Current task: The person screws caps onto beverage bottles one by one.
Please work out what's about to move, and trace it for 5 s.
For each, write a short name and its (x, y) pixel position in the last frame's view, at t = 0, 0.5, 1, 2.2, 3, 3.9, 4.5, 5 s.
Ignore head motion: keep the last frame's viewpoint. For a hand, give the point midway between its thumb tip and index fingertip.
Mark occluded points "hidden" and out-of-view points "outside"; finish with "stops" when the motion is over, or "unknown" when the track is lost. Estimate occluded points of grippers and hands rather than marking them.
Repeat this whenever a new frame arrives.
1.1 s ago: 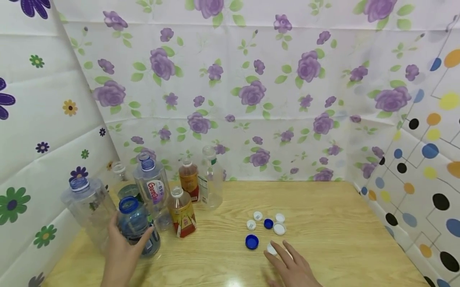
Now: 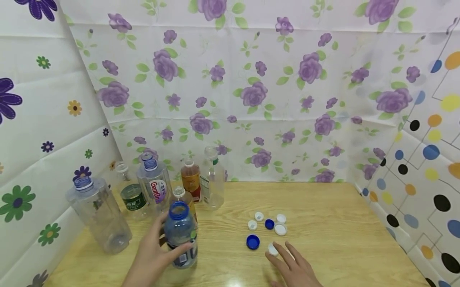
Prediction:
blue-tinted drink bottle with blue label: (181, 236) (230, 242) (233, 244) stops
large blue bottle cap: (253, 242) (253, 242) (253, 242) (251, 243) (251, 240) (252, 220) (252, 213) (249, 212)
left hand: (183, 222) (231, 227) (234, 232) stops
right hand: (262, 263) (261, 263) (259, 264) (238, 242) (241, 239) (244, 219) (245, 211) (244, 213)

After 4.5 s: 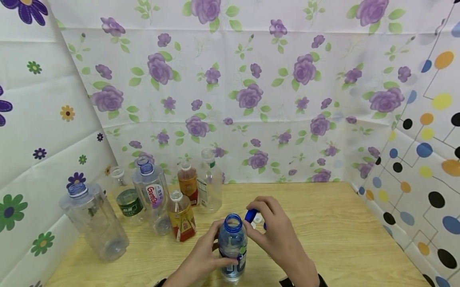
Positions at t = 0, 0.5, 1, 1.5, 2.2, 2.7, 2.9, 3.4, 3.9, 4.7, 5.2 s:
large blue bottle cap: (250, 215) (247, 215) (236, 218) (233, 220) stops
right hand: (243, 213) (242, 216) (234, 221) (228, 223) (221, 220) (226, 225) stops

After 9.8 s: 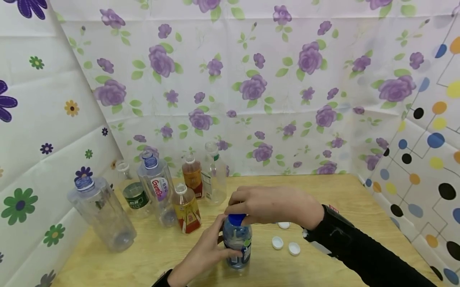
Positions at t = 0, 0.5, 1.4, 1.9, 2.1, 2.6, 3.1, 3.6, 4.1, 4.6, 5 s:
blue-tinted drink bottle with blue label: (237, 241) (237, 240) (238, 239) (235, 226) (237, 199) (249, 175) (249, 170) stops
large blue bottle cap: (236, 218) (236, 218) (237, 213) (236, 202) (238, 176) (249, 153) (250, 148) stops
left hand: (236, 227) (236, 226) (237, 228) (235, 216) (235, 193) (246, 167) (244, 164) (245, 177) (246, 202) (207, 225) (116, 212)
right hand: (232, 219) (228, 219) (247, 241) (249, 252) (249, 253) (252, 254) (252, 257) (253, 257) (251, 260) stops

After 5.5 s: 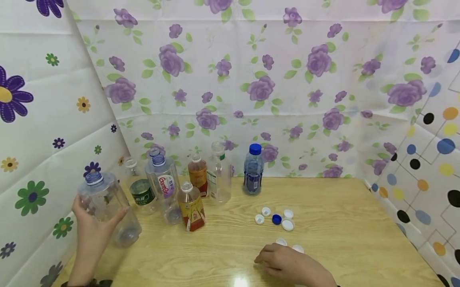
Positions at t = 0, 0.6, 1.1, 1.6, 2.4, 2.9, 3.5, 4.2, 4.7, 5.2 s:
large clear plastic bottle: (111, 209) (111, 210) (111, 212) (149, 222) (231, 219) (237, 219) stops
white bottle cap: (298, 249) (298, 249) (298, 249) (298, 249) (298, 249) (298, 249) (298, 249) (298, 250) (300, 249) (300, 237)
left hand: (104, 198) (108, 199) (111, 199) (149, 204) (226, 203) (231, 208) (229, 207) (231, 208) (233, 209) (234, 211)
right hand: (255, 265) (255, 265) (254, 266) (254, 266) (256, 266) (266, 252) (283, 243) (288, 250) (290, 249) (289, 235)

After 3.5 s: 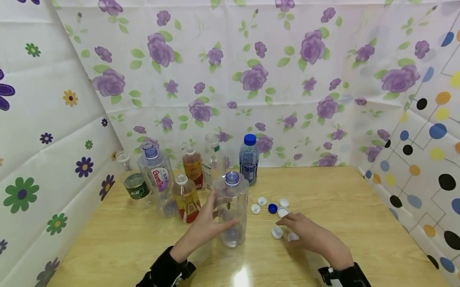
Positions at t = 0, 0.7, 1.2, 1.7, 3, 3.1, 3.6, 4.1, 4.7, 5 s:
white bottle cap: (293, 237) (293, 238) (295, 237) (294, 226) (245, 179) (240, 174) (234, 173) (232, 177) stops
right hand: (279, 232) (284, 239) (286, 238) (284, 225) (242, 181) (236, 176) (232, 179) (231, 183) (227, 180) (228, 180)

